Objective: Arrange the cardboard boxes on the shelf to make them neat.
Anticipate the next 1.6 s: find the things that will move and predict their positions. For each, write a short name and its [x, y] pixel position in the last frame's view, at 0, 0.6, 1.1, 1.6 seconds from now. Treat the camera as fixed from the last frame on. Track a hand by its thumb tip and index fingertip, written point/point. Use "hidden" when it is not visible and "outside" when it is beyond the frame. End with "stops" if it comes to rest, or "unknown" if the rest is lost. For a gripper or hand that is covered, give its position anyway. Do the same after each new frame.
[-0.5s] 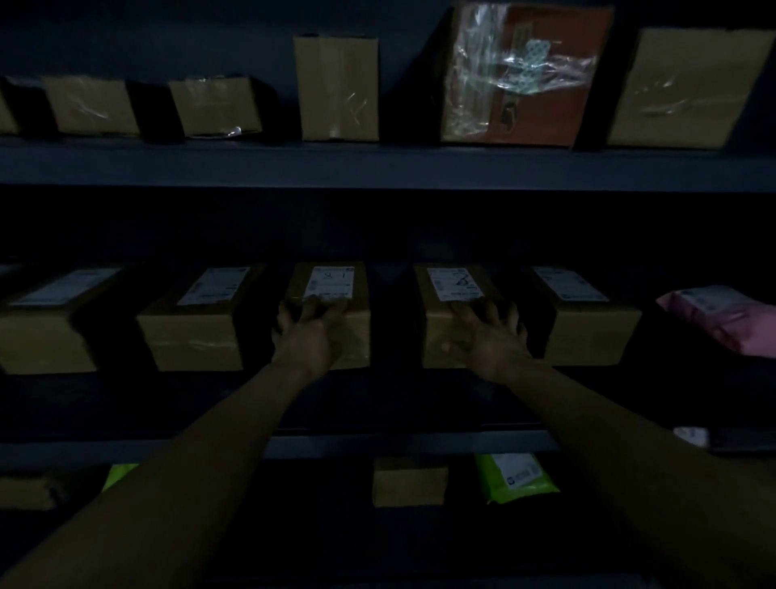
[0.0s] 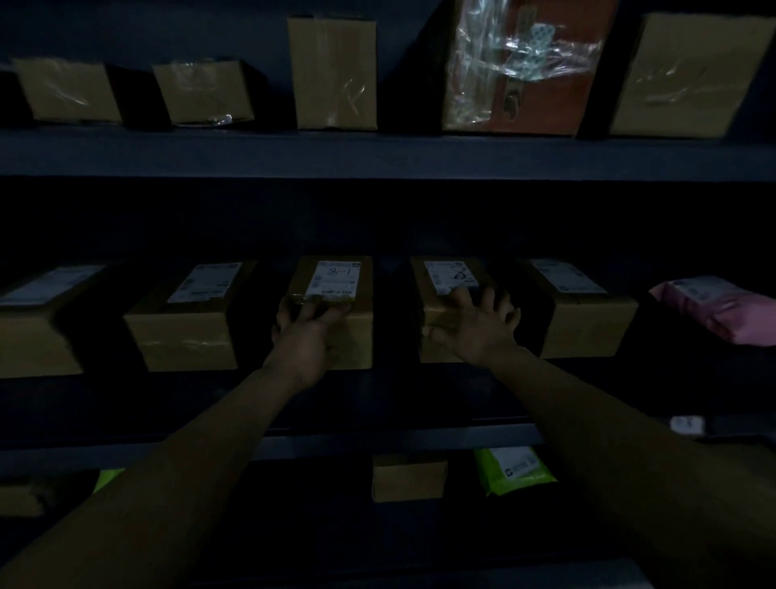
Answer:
left hand: [331, 345]/[346, 298] [327, 344]/[352, 294] [249, 342]/[239, 291] [172, 371]/[177, 311]
right hand: [425, 328]/[453, 291] [412, 315]/[459, 276] [345, 314]/[364, 277] [302, 355]/[321, 307]

